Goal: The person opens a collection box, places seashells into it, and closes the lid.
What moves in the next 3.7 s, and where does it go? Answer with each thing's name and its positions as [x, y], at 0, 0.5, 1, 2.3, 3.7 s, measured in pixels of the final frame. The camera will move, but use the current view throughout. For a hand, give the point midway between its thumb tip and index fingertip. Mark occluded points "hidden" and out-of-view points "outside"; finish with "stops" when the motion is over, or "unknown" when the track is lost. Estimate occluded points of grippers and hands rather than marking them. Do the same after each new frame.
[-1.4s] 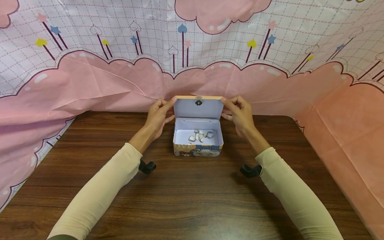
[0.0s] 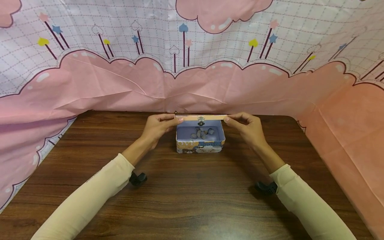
left hand: [182, 117] [184, 123] [184, 125] [183, 129] [186, 132]
right hand: [228, 118] [228, 126] [220, 142] [210, 149] [200, 138]

